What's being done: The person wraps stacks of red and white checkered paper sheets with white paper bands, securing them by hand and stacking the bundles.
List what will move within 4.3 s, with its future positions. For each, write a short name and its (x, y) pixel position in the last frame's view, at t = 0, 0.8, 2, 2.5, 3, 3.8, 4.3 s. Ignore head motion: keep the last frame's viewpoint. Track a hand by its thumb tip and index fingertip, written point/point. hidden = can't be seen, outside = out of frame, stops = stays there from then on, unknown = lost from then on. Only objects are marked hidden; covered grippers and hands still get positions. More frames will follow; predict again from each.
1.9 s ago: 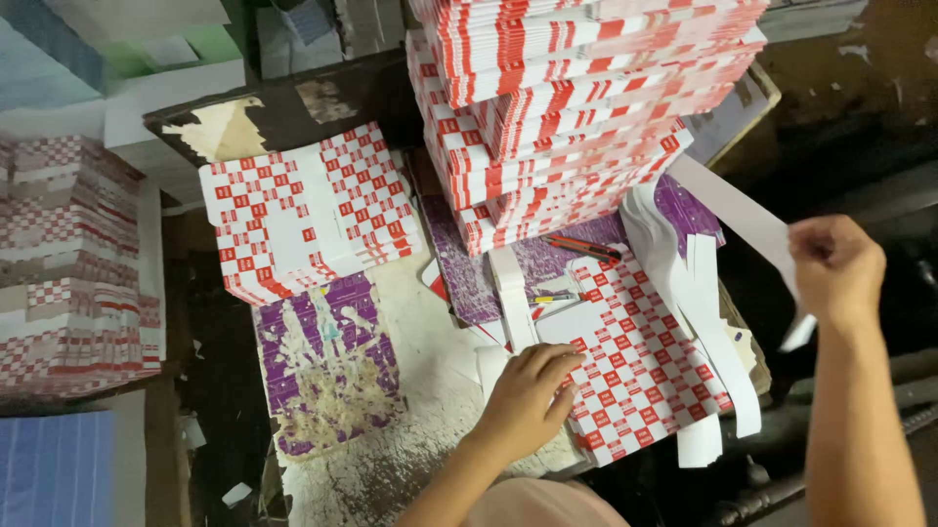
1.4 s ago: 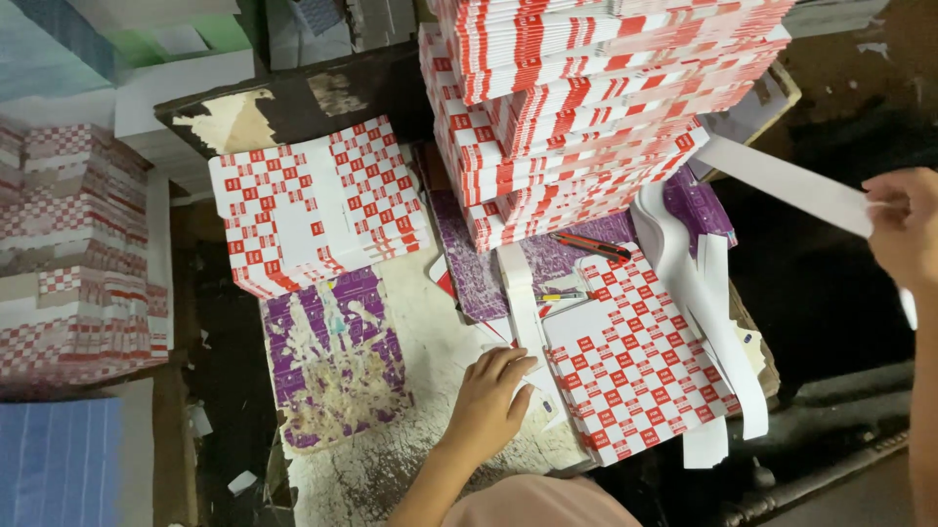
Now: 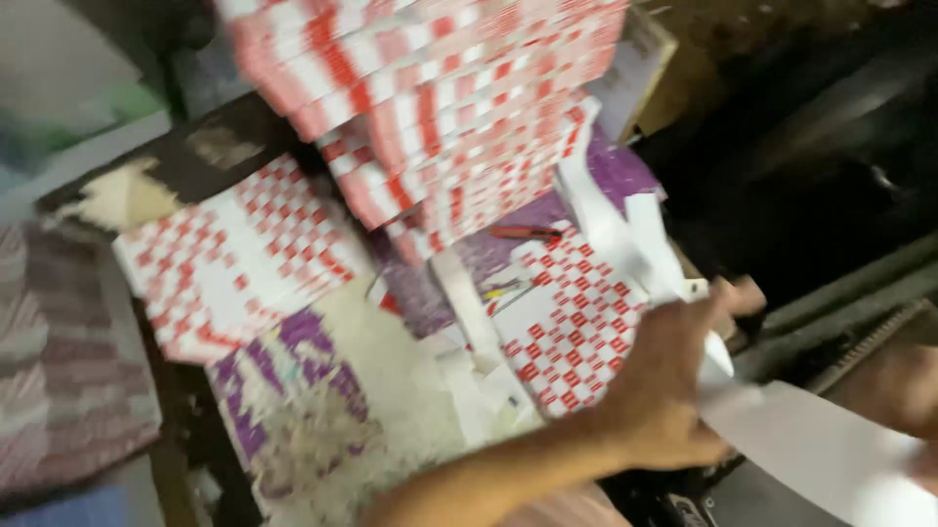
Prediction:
long white paper band: (813, 446) (331, 317) (295, 349) stops
bundle of red and white checkered sheets: outside outside outside (466, 32) (372, 198) (411, 498) (385, 484)
left hand: (749, 417)/(715, 289) (380, 432)/(394, 425) (119, 64)/(194, 65) (284, 0)/(281, 1) (50, 247)/outside outside/(231, 520) outside/(259, 500)
right hand: (844, 285)/(828, 264) (381, 422)/(366, 387) (623, 28)/outside outside (586, 226)/(553, 185) (541, 448)/(526, 407) (449, 373)/(435, 362)

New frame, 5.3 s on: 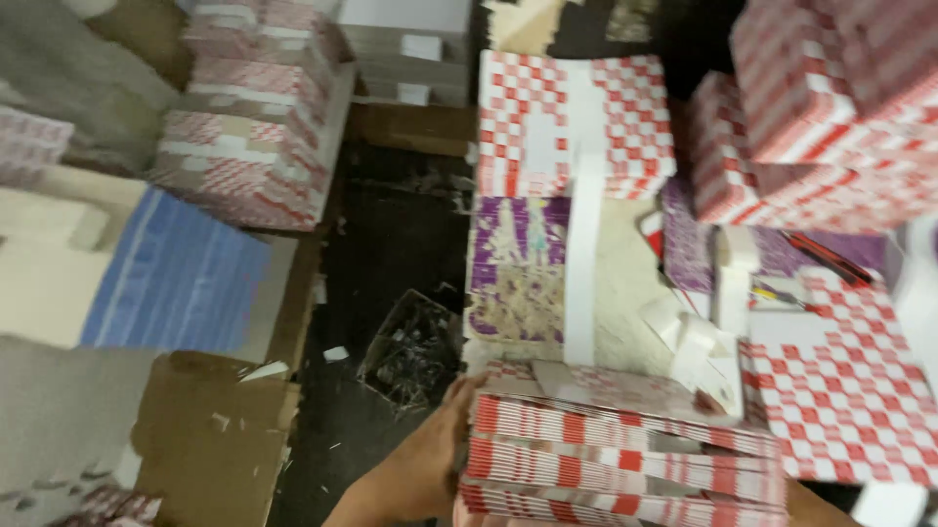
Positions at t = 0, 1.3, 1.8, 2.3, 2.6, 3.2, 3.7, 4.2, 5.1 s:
long white paper band: (583, 242) (583, 242) (583, 242) (583, 242) (583, 242) (583, 242) (583, 242) (583, 242) (652, 186)
bundle of red and white checkered sheets: (623, 454) (641, 421) (642, 435) (650, 426) (641, 374) (611, 307) (608, 316) (619, 300) (616, 292)
left hand: (510, 497)/(487, 371) (532, 458)/(486, 331) (515, 449)/(470, 342) (540, 442)/(506, 347) (529, 410)/(497, 319) (532, 250)/(517, 250) (574, 310)/(543, 268) (583, 367)/(590, 274) (594, 357)/(598, 282)
right hand: (679, 365)/(661, 340) (750, 414)/(720, 385) (698, 447)/(719, 400) (720, 403)/(683, 389) (698, 452)/(702, 387) (685, 350)/(674, 334) (678, 352)/(695, 330) (615, 465)/(590, 418) (611, 342)/(617, 335)

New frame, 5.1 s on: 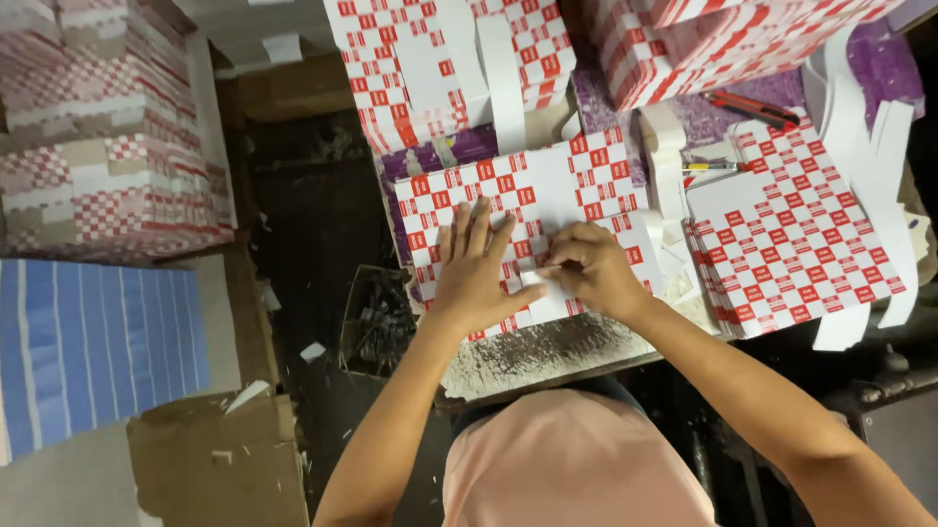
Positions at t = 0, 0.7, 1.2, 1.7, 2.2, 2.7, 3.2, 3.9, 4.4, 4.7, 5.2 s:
long white paper band: (507, 110) (499, 110) (486, 103) (468, 110) (508, 191) (514, 219) (507, 183) (506, 208) (517, 212) (527, 208) (511, 218)
left hand: (535, 297)/(513, 221) (549, 303)/(490, 223) (544, 306)/(487, 225) (543, 308)/(487, 226) (537, 287)/(489, 227) (529, 272)/(520, 265) (519, 267)/(517, 263) (509, 278)/(514, 264) (517, 264)/(515, 263) stops
right hand: (545, 278)/(547, 270) (512, 145)/(531, 131) (507, 172)/(511, 156) (488, 173)/(502, 162) (518, 182)/(510, 174) (547, 279)/(535, 261) (525, 295)/(551, 227) (456, 181)/(489, 134) (547, 309)/(572, 232) (527, 304)/(552, 233) (527, 289)/(543, 224)

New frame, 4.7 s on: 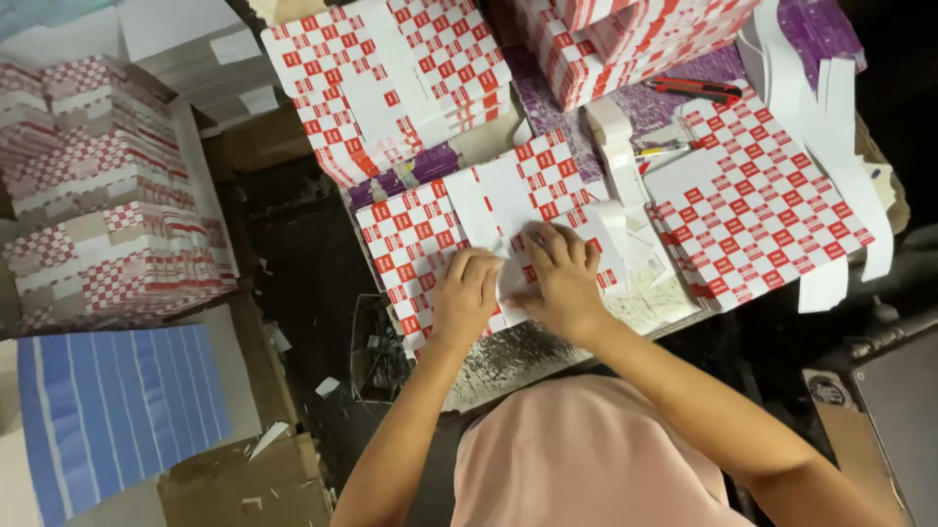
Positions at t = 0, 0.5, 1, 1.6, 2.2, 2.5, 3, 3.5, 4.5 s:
long white paper band: (478, 220) (470, 228) (472, 231) (470, 221) (479, 209) (482, 198) (477, 209) (467, 217) (468, 220)
short piece of adhesive tape: hidden hidden hidden hidden (617, 167) (625, 195) (592, 218) (529, 288) (537, 314)
left hand: (497, 267)/(494, 265) (498, 268)/(497, 265) (494, 269)/(487, 268) (496, 273)/(493, 272) (524, 292)/(496, 263) (525, 291)/(496, 263) (522, 293)/(497, 266) (520, 302)/(490, 250) (506, 305)/(504, 269)
right hand: (514, 307)/(527, 235) (512, 293)/(517, 228) (512, 283)/(525, 274) (510, 251)/(516, 213) (636, 169)/(631, 139) (629, 215)/(643, 210) (622, 200)/(616, 185) (529, 281)/(502, 243) (533, 298)/(520, 281)

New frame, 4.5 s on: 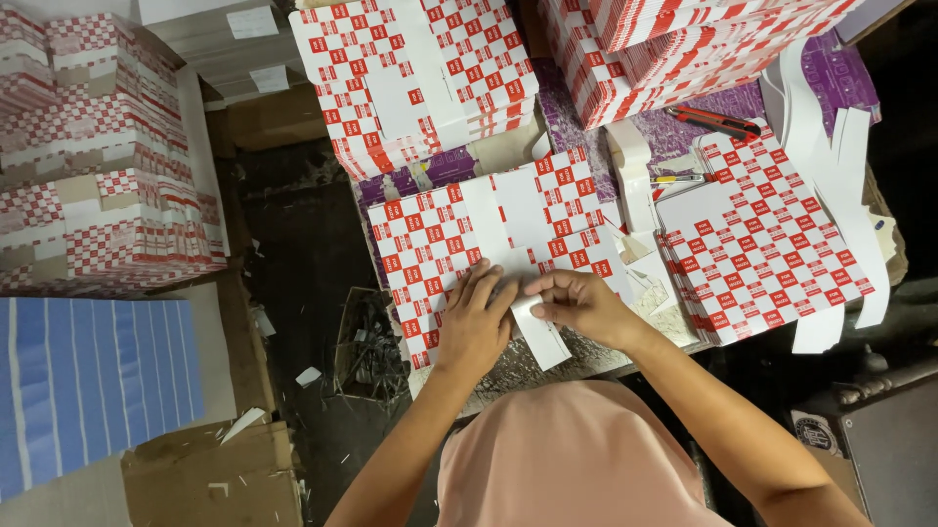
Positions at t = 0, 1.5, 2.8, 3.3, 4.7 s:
long white paper band: (488, 230) (486, 230) (498, 239) (498, 239) (566, 373)
bundle of red and white checkered sheets: (498, 256) (498, 256) (498, 256) (508, 255) (569, 369)
short piece of adhesive tape: (539, 329) (534, 326) (527, 292) (436, 38) (436, 38)
short white tape backing strip: hidden (606, 220) (667, 201) stops
left hand: (508, 316)/(512, 280) (506, 311)/(514, 282) (538, 322)/(514, 261) (502, 330)/(481, 278) (471, 416)/(438, 350)
right hand: (537, 313)/(526, 294) (613, 318)/(629, 219) (530, 288)/(536, 212) (584, 223)/(600, 189) (640, 302)/(607, 318)

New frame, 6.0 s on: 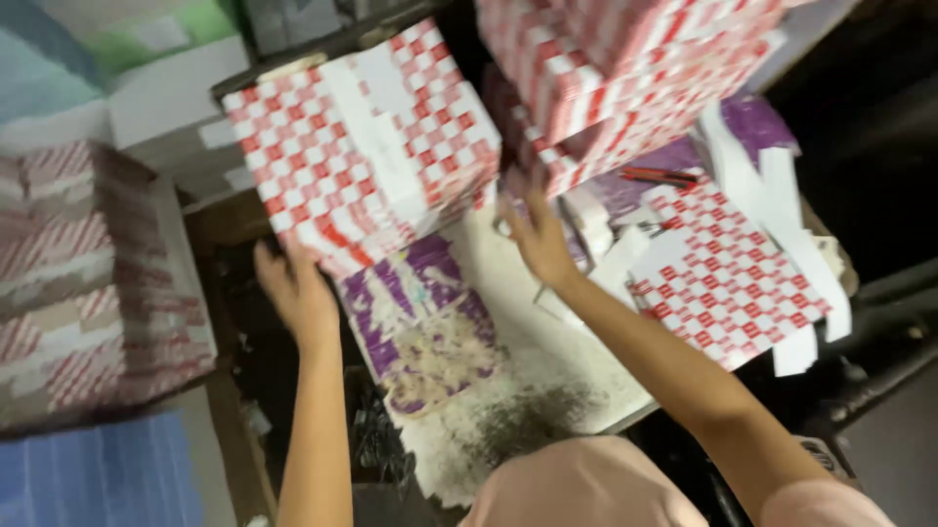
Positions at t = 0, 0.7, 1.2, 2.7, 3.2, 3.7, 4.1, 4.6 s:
long white paper band: hidden (777, 213) (731, 152) (494, 263) (482, 331) (480, 329) (494, 352) (489, 331)
left hand: (294, 247)/(263, 244) (476, 359)/(463, 341) (556, 347)/(543, 327) (536, 405)/(550, 399) (557, 444)/(550, 462) (531, 451)/(522, 418) (472, 280)/(480, 256) (462, 228)/(461, 216)
right hand: (505, 208)/(510, 183) (779, 255)/(809, 241) (721, 184)/(741, 191) (505, 113)/(465, 118) (529, 411)/(509, 367) (549, 458)/(525, 400) (560, 469)/(524, 402) (551, 466)/(524, 392)

